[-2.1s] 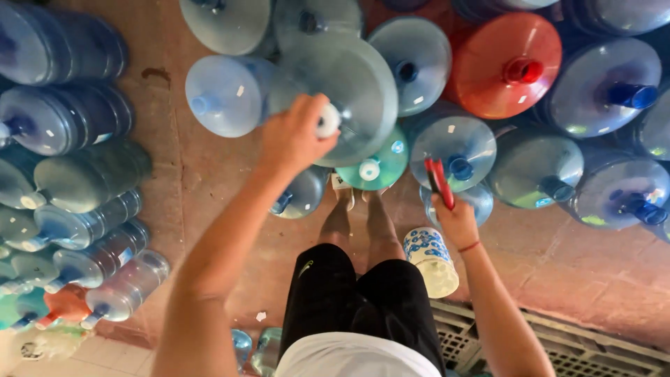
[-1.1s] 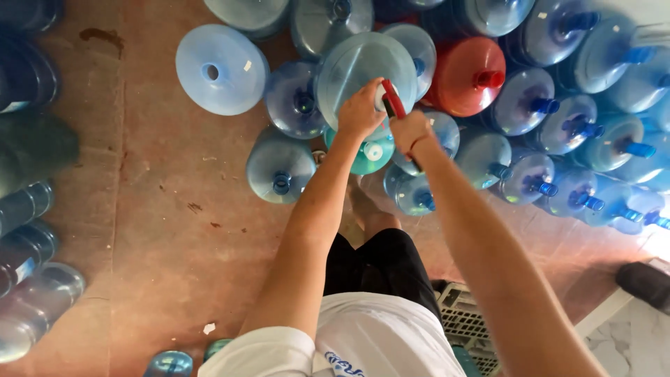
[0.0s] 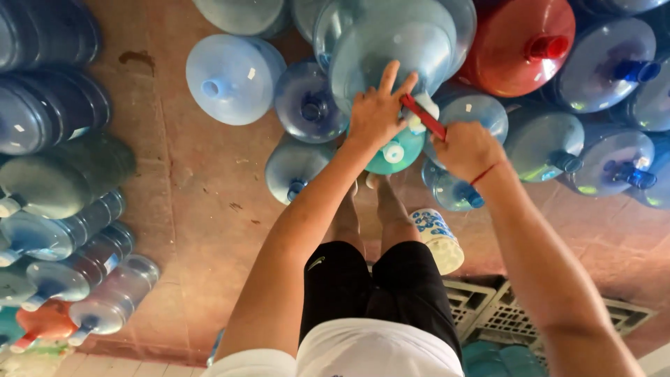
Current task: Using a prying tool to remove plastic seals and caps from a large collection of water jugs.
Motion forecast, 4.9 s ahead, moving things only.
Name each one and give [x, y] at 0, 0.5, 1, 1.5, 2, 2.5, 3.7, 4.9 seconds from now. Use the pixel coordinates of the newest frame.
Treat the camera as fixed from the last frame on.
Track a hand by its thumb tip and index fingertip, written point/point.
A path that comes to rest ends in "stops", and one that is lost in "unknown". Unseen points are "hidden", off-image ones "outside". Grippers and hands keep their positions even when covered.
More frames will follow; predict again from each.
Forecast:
red-handled prying tool: [424, 117] [419, 261] [402, 272] [364, 203] [364, 205] [353, 216] [347, 216] [361, 341]
clear grey-blue water jug: [389, 58] [383, 175] [391, 220] [363, 180] [361, 179] [356, 185] [354, 180] [351, 175]
white plastic cap: [422, 112] [423, 243] [402, 263] [364, 204] [359, 198] [357, 201] [351, 198] [428, 293]
left hand: [406, 117]/[412, 76] [403, 245]/[419, 217] [389, 264]/[390, 256] [356, 205]/[365, 191] [356, 201]/[364, 182] [349, 200]/[359, 184] [342, 189]/[355, 175] [421, 299]/[405, 273]
right hand: [436, 135]/[449, 153] [437, 284]/[454, 285] [406, 288]/[414, 286] [365, 220]/[364, 222] [359, 218]/[358, 224] [349, 216]/[347, 220] [346, 218]/[351, 213] [358, 344]/[357, 343]

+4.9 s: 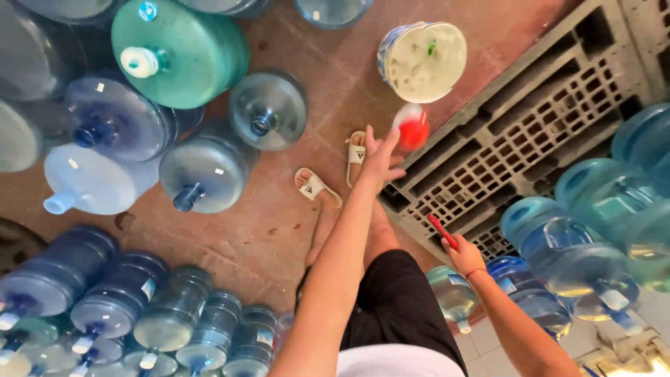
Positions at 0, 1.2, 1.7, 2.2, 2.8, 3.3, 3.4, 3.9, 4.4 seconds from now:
red-handled prying tool: [444, 232] outside outside outside outside outside outside outside outside
green water jug: [178, 52] [178, 52] [178, 52] [174, 37] [111, 78] outside outside outside outside
left hand: [393, 133]/[368, 128] [242, 145]/[244, 142] [192, 103]/[201, 114] [172, 32]/[145, 21] outside outside outside outside outside
right hand: [438, 240]/[444, 238] [323, 19]/[341, 23] outside outside outside outside outside outside outside

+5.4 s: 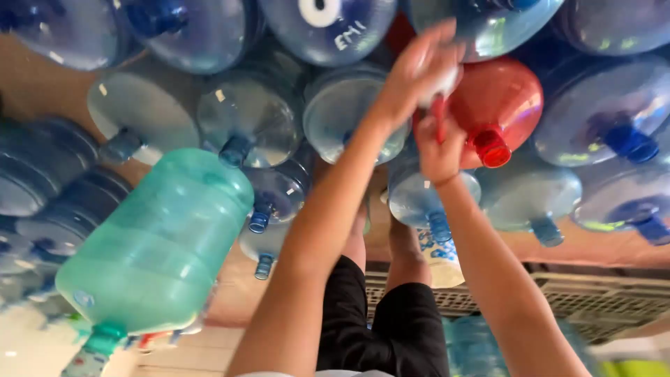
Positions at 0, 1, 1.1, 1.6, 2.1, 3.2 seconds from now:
red-handled prying tool: [439, 117] [371, 52] [375, 59] [412, 274] [480, 325] outside
white plastic cap: [442, 82] hidden hidden [357, 281] [431, 348] hidden
white plastic cap: [319, 8] [350, 3] [354, 18] [383, 260] [447, 334] hidden
left hand: [445, 51]/[446, 27] [331, 29]/outside [338, 42]/outside [379, 273]/[379, 235] [440, 336]/[436, 311] outside/[436, 352]
right hand: [433, 127]/[430, 136] [359, 48]/[364, 59] [369, 68]/[372, 71] [409, 275]/[407, 265] [475, 330]/[476, 335] outside

